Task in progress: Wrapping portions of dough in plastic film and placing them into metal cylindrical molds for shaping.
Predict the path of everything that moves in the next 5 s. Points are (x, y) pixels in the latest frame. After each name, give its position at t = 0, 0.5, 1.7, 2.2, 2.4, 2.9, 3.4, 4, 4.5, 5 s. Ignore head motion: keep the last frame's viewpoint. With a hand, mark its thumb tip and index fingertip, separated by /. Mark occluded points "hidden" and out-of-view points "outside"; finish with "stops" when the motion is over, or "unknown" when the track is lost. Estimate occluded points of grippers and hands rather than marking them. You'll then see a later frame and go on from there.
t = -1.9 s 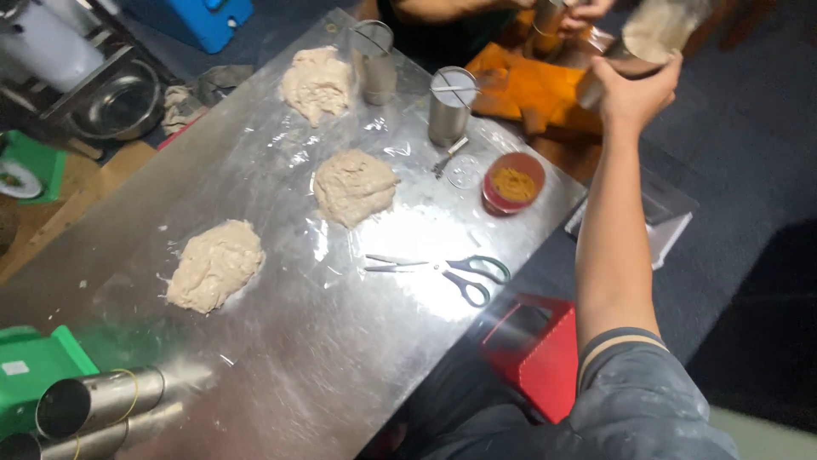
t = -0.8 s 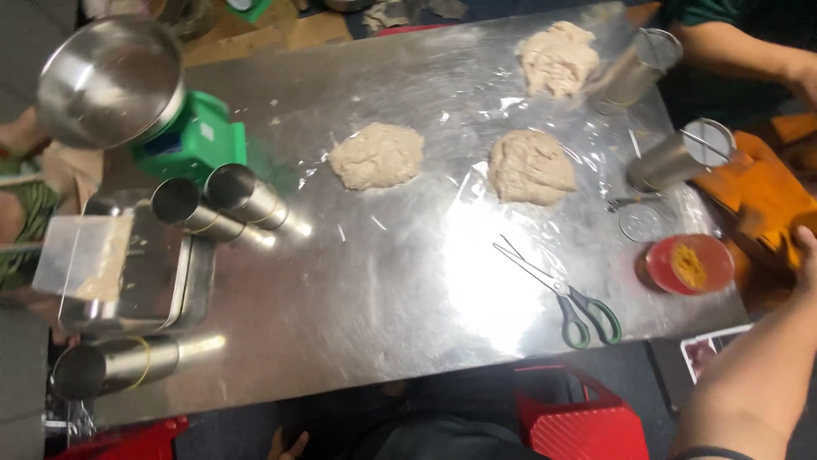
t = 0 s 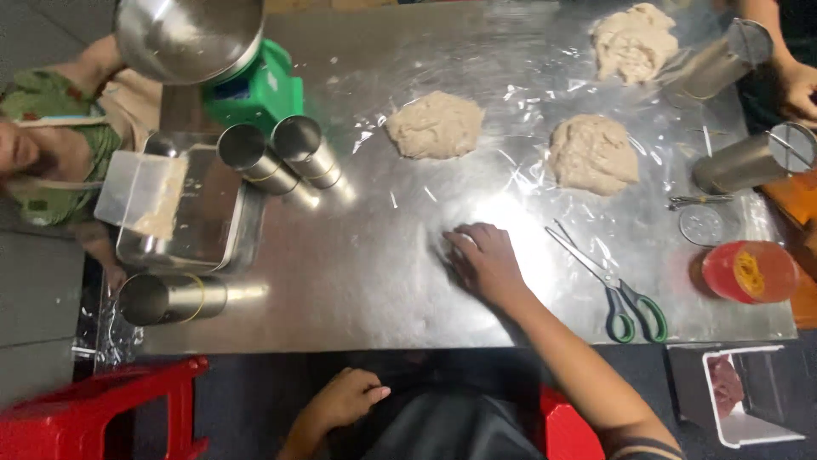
dough portion with clear plastic film: (435, 125) (435, 125) (435, 125) (439, 134) (444, 181) (427, 270) stops
left hand: (387, 391)/(372, 403) (340, 408)/(346, 403) (354, 166)/(363, 164) (360, 156)/(368, 159) (355, 210)/(363, 215) (333, 332)/(339, 339) (314, 264)/(311, 260) (332, 273)/(310, 258) (334, 308)/(340, 282) (310, 329)/(303, 332)
right hand: (453, 254)/(446, 234) (410, 191)/(392, 180) (526, 114)/(538, 91) (529, 114)/(530, 104) (537, 158)/(539, 153) (536, 285)/(533, 288) (518, 243)/(521, 237) (511, 211)/(510, 214) (508, 235)/(509, 232) (527, 323)/(530, 301)

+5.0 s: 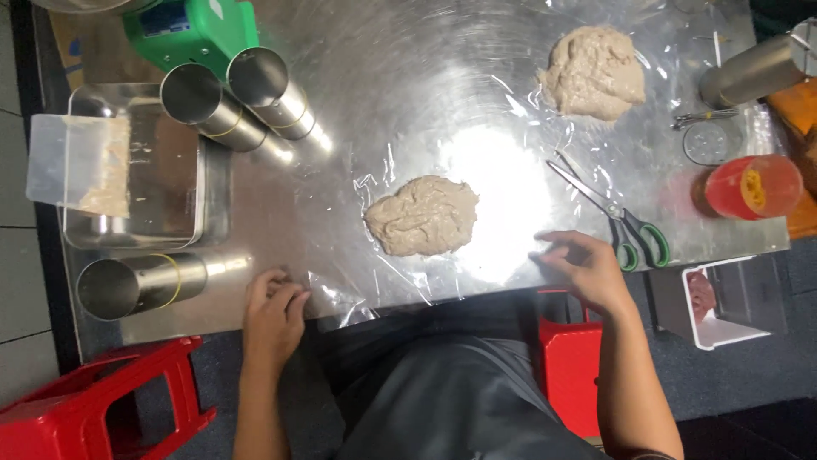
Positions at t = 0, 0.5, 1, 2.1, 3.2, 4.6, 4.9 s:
left hand: (306, 292)/(298, 296) (445, 313)/(454, 289) (426, 296)/(436, 298) (425, 260)/(430, 265) (420, 211)/(421, 217) (391, 220)/(390, 217) (329, 227)/(330, 227)
right hand: (535, 260)/(536, 237) (505, 176)/(513, 162) (423, 149)/(419, 140) (426, 176)/(425, 174) (430, 218)/(435, 209) (430, 202)/(435, 201) (439, 202)/(442, 198)

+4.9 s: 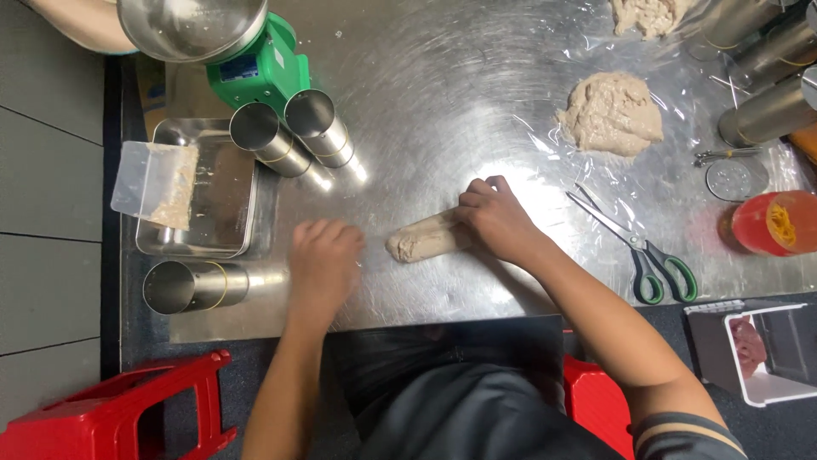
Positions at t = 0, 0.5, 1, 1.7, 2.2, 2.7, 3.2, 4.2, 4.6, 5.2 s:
dough portion with clear plastic film: (437, 235) (431, 237) (431, 236) (425, 241) (420, 239) (420, 246) (414, 242) (422, 238) stops
left hand: (359, 241)/(359, 242) (350, 276)/(326, 263) (345, 281)/(345, 285) (421, 266)/(412, 235) (405, 233)/(406, 235) (408, 250)/(409, 250) (395, 241)/(404, 242) (325, 224)/(312, 211) (334, 250)/(305, 225) (331, 234)/(330, 228)
right hand: (460, 224)/(463, 221) (456, 230)/(453, 223) (444, 227)/(449, 226) (438, 232)/(441, 230) (437, 229)/(442, 230) (431, 238)/(433, 239) (423, 232)/(426, 234) (489, 243)/(497, 226) (528, 274)/(537, 245) (514, 254)/(515, 245)

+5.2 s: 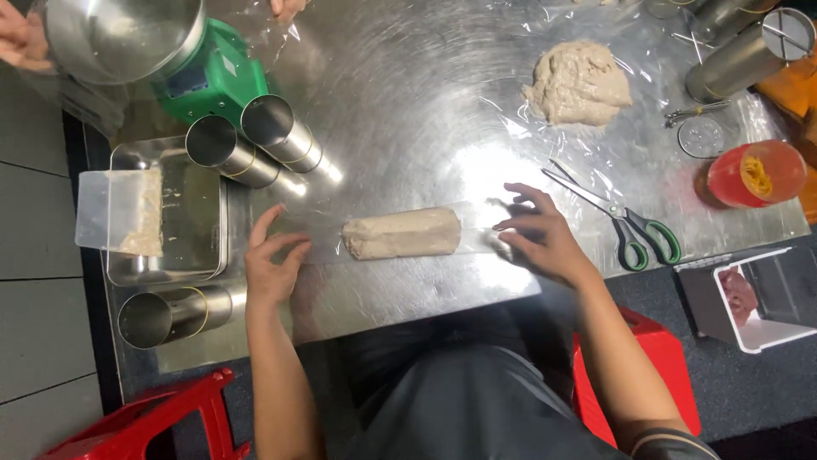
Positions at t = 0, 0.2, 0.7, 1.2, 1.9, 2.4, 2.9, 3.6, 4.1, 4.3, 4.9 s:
left hand: (308, 242)/(306, 236) (312, 223)/(315, 224) (317, 217)/(316, 222) (311, 228)/(308, 230) (311, 244)/(301, 252) (310, 236)/(296, 238) (302, 237)/(290, 241) (296, 223)/(291, 237) (297, 224)/(290, 244) (299, 237)/(266, 230) (398, 233)/(398, 217)
right hand: (495, 239)/(494, 230) (501, 215)/(493, 220) (497, 202)/(496, 203) (509, 199)/(507, 203) (521, 185)/(524, 191) (517, 179)/(519, 182) (523, 180)/(527, 181) (521, 177)/(531, 178) (511, 182)/(523, 176) (530, 179)/(540, 167) (491, 212)/(515, 156)

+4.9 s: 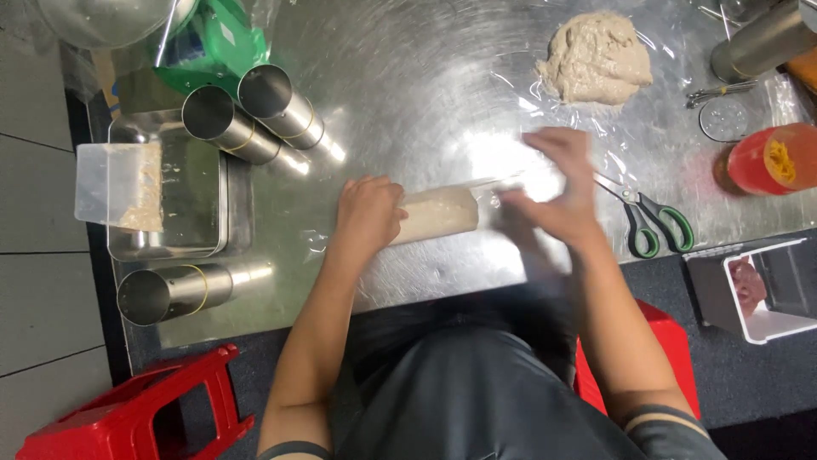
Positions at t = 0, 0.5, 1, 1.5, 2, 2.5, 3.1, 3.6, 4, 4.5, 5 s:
dough portion with clear plastic film: (419, 215) (405, 220) (415, 221) (428, 223) (433, 221) (418, 227) (405, 226) (411, 226) (407, 226) (424, 221) (433, 220)
left hand: (400, 214)/(401, 198) (388, 219)/(391, 226) (385, 227)/(393, 233) (396, 232)/(398, 226) (432, 225)/(428, 230) (369, 237)/(371, 239) (381, 242)/(383, 230) (378, 234)/(379, 238) (380, 230)/(375, 236) (376, 224)/(371, 229) (422, 225)/(416, 223)
right hand: (497, 195)/(524, 136) (408, 221)/(412, 213) (436, 217)/(442, 214) (470, 218)/(473, 217) (470, 216)/(477, 229) (477, 218)/(484, 231) (416, 236)/(412, 227) (410, 223)/(415, 224) (438, 218)/(442, 218) (489, 209)/(491, 213) (467, 225)/(468, 208)

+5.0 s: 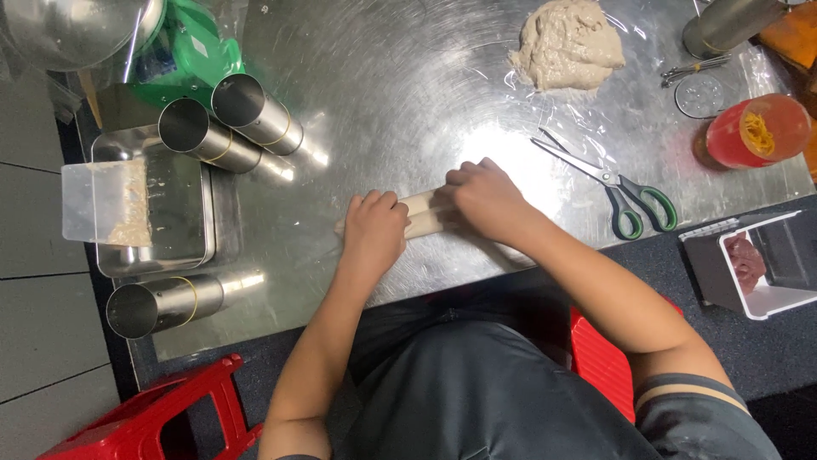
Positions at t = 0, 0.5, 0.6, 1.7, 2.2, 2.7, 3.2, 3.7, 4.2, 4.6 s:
dough portion with clear plastic film: (416, 215) (402, 219) stops
left hand: (406, 220)/(400, 219) (360, 234)/(359, 233) (347, 235)/(345, 233) (302, 258)/(273, 236) (291, 216)/(293, 223) (299, 222)/(291, 223) (306, 230)/(298, 228) (269, 213)/(269, 221) (280, 242)/(290, 218) (272, 232)/(276, 227)
right hand: (450, 218)/(451, 201) (453, 207)/(463, 212) (457, 205)/(463, 206) (509, 192)/(510, 182) (507, 169)/(509, 177) (488, 168)/(487, 177) (504, 177)/(505, 173) (510, 164)/(509, 172) (497, 169)/(494, 179) (499, 170)/(497, 181)

